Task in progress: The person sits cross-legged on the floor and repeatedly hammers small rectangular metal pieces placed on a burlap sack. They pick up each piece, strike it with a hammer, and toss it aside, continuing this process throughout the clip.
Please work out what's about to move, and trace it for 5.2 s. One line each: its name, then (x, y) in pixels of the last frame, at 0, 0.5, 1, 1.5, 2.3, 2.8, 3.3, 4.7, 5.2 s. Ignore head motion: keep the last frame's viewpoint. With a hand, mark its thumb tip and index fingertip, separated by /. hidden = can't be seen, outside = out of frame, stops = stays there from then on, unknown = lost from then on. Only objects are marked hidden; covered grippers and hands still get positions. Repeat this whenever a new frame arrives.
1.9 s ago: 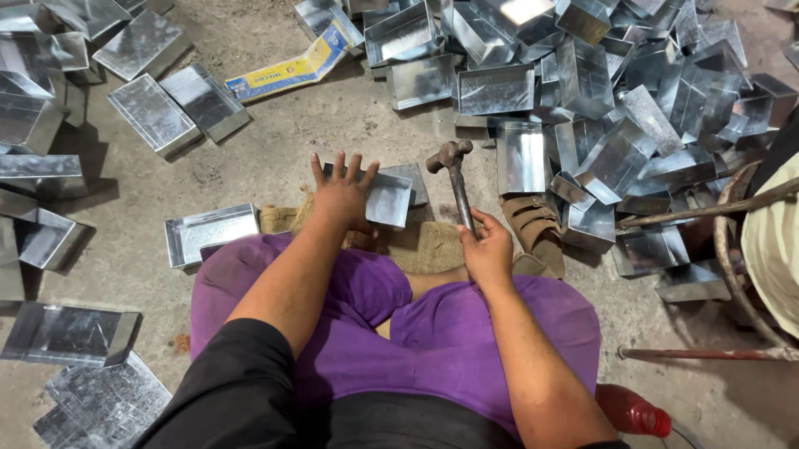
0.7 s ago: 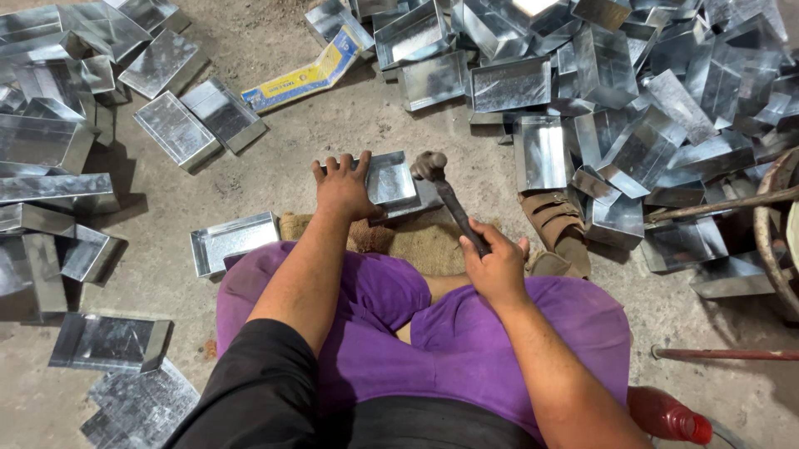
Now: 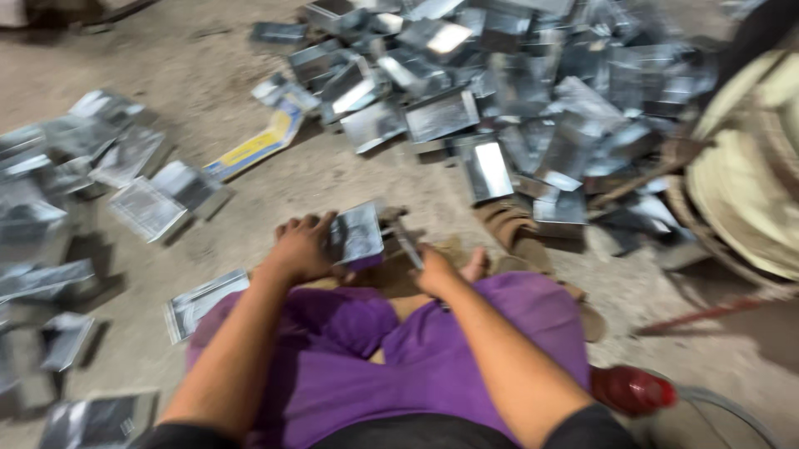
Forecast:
ball-peen hammer: (403, 237) (397, 232) (394, 235) (406, 228) (409, 232) (389, 201) (365, 236) (409, 201) (555, 181)
rectangular sheet-metal tray: (345, 237) (585, 47) outside stops
rectangular sheet-metal tray: hidden hidden hidden hidden (314, 211) (317, 230) (326, 226) (323, 192) (307, 225)
left hand: (347, 280)/(332, 209) (521, 141)/(526, 27) (218, 311)/(188, 307) (242, 333)/(233, 335) (262, 201)/(259, 183) (326, 247)/(294, 196) (329, 255)/(319, 199) (339, 231)/(301, 174) (307, 212)/(286, 194)
right hand: (410, 271)/(416, 245) (403, 266)/(407, 242) (401, 273)/(406, 249) (408, 266)/(416, 246) (414, 265)/(411, 265) (401, 255)/(402, 239) (392, 273)/(392, 253) (403, 255)/(404, 250) (511, 223)/(508, 214)

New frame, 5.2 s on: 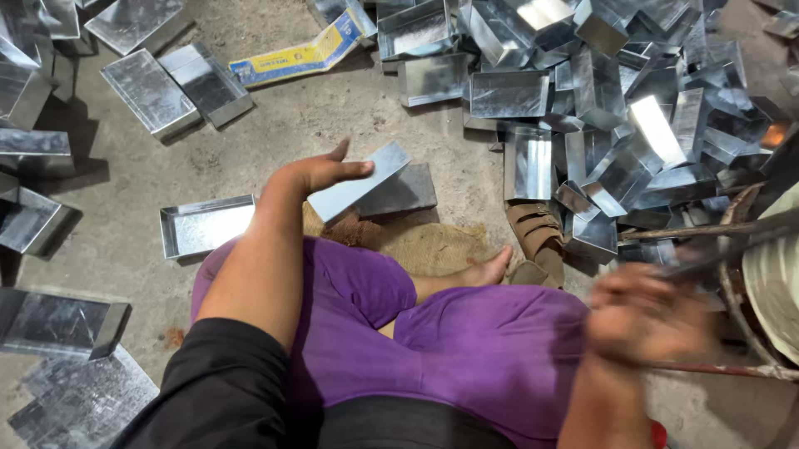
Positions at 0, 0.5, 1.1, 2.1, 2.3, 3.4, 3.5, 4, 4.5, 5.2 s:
ball-peen hammer: (724, 256) (435, 202) (436, 201) (534, 173) (727, 220) (616, 114) (476, 114) (497, 188) (492, 192) (417, 221)
rectangular sheet-metal tray: (360, 182) (349, 193) (355, 189) (397, 171) (397, 171) (407, 170) (410, 168) (394, 199) (373, 160) (372, 158)
left hand: (371, 171)/(342, 139) (364, 181)/(332, 163) (369, 174)/(341, 162) (367, 168)/(378, 136) (367, 169)/(384, 144) (377, 171)/(379, 149) (377, 170)/(378, 149) (377, 177)/(385, 164) (346, 168)/(342, 154) (345, 165)/(342, 151)
right hand: (648, 279)/(639, 265) (444, 252)/(442, 250) (444, 252)/(446, 246) (527, 250)/(531, 229) (626, 276)/(639, 239) (536, 210)/(540, 185) (473, 192)/(483, 164) (494, 242)/(490, 247) (489, 258)/(497, 241) (433, 262)/(434, 251)

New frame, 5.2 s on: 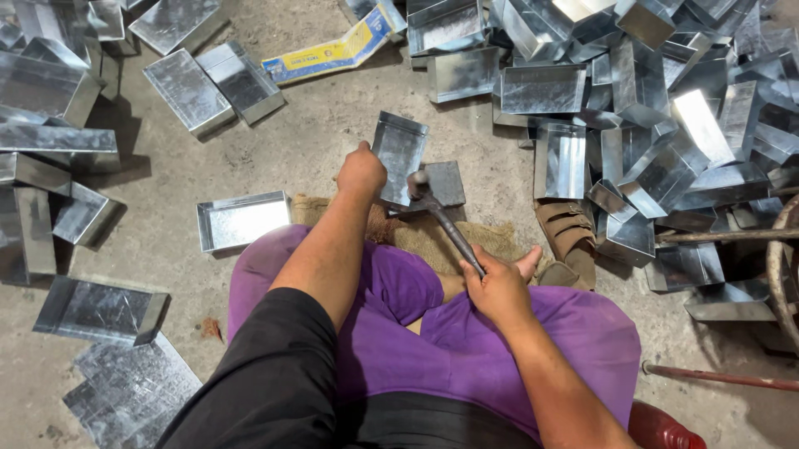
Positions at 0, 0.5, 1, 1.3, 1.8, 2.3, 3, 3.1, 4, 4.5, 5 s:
ball-peen hammer: (444, 222) (442, 231) (461, 223) (475, 224) (605, 166) (469, 170) (478, 207) (495, 192) (478, 201) (485, 206) (508, 202)
rectangular sheet-metal tray: (397, 157) (392, 166) (395, 165) (395, 182) (444, 179) (438, 183) (397, 175) stops
left hand: (371, 164)/(367, 151) (370, 165)/(364, 148) (371, 159)/(363, 160) (374, 167)/(368, 162) (416, 177)/(420, 155) (413, 175)/(419, 152) (413, 165)/(424, 162) (411, 165)/(421, 163) (414, 169)/(424, 163) (413, 172)/(416, 165) (410, 221)/(405, 147)
right hand: (461, 264)/(462, 252) (461, 272)/(467, 250) (472, 270)/(474, 257) (484, 266)/(486, 257) (577, 260)/(580, 239) (485, 229)/(489, 211) (486, 254)/(490, 246) (499, 247)/(503, 237) (482, 252)/(484, 247) (485, 256)/(486, 250) (503, 262)/(505, 251)

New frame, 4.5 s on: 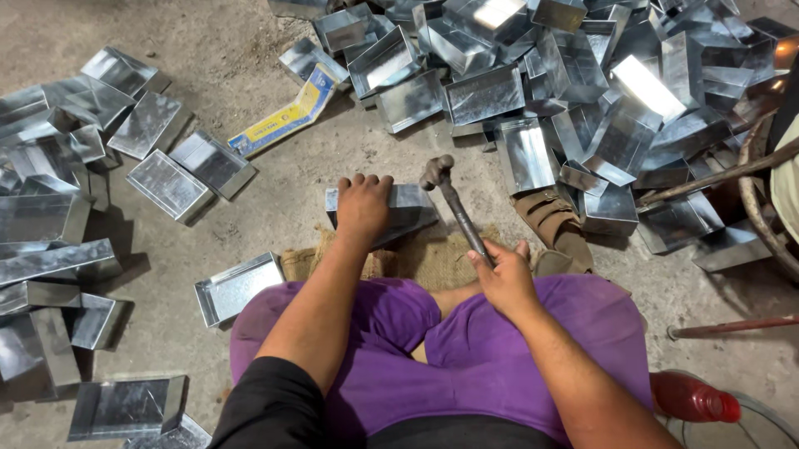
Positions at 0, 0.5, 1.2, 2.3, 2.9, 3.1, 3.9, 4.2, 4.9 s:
ball-peen hammer: (457, 208) (473, 200) (666, 208) (453, 206) (452, 203) (457, 202) (480, 200) (627, 111) (491, 160)
rectangular sheet-metal tray: (375, 206) (377, 206) (358, 226) (365, 218) (372, 205) (374, 204) (392, 173) (404, 182) (378, 208)
left hand: (385, 195)/(386, 187) (396, 240)/(373, 174) (368, 216)/(342, 194) (376, 233)/(352, 185) (385, 240)/(364, 170) (383, 232)/(361, 172) (402, 218)/(362, 155) (409, 226)/(371, 162) (396, 241)/(377, 178)
right hand: (469, 256)/(470, 250) (483, 257)/(484, 247) (600, 263)/(600, 232) (466, 251)/(462, 248) (471, 249)/(471, 237) (472, 251)/(472, 248) (500, 260)/(494, 265) (578, 223)/(561, 202) (501, 216)/(498, 232)

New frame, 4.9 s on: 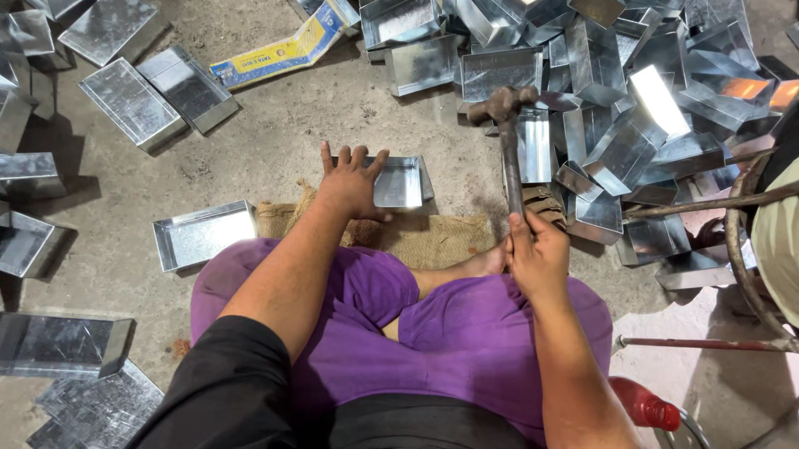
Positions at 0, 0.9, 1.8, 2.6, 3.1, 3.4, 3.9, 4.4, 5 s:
ball-peen hammer: (511, 156) (488, 161) (496, 188) (484, 177) (449, 158) (460, 166) (466, 164) (465, 171) (450, 184)
rectangular sheet-metal tray: (377, 182) (370, 178) (363, 176) (367, 180) (366, 185) (364, 186) (363, 188) (364, 184) (396, 172)
left hand: (391, 220)/(381, 150) (392, 186)/(376, 146) (378, 213)/(369, 140) (380, 224)/(378, 150) (377, 226)/(380, 152) (377, 229)/(378, 154) (377, 228)/(376, 154) (375, 226)/(375, 153) (398, 216)/(374, 141)
right hand: (510, 215)/(502, 230) (480, 217)/(473, 216) (487, 230)/(483, 224) (481, 209)/(478, 215) (450, 185)/(449, 186) (456, 188)/(452, 193) (463, 192)/(460, 191) (458, 188)/(455, 197) (449, 199)/(452, 198)

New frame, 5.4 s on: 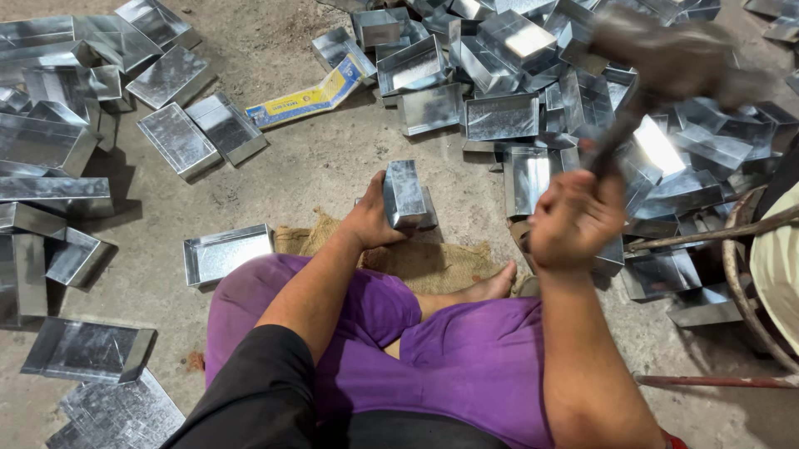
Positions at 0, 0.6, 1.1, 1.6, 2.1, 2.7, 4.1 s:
ball-peen hammer: (630, 118) (454, 170) (485, 223) (470, 213) (429, 233) (430, 234) (443, 228)
rectangular sheet-metal tray: (403, 195) (413, 193) (379, 211) (370, 213) (336, 201) (658, 143) (658, 143)
rectangular sheet-metal tray: (228, 254) (228, 254) (228, 254) (228, 254) (228, 254) (228, 254) (348, 181)
left hand: (410, 238)/(386, 167) (413, 236)/(393, 170) (396, 245)/(379, 181) (401, 205)/(370, 173) (357, 234)/(367, 165) (466, 213)/(483, 170) (335, 198)/(338, 194)
right hand: (571, 180)/(559, 165) (462, 194)/(463, 188) (482, 233)/(476, 240) (467, 227)/(463, 238) (423, 240)/(426, 247) (424, 250)/(433, 252) (440, 239)/(440, 246)

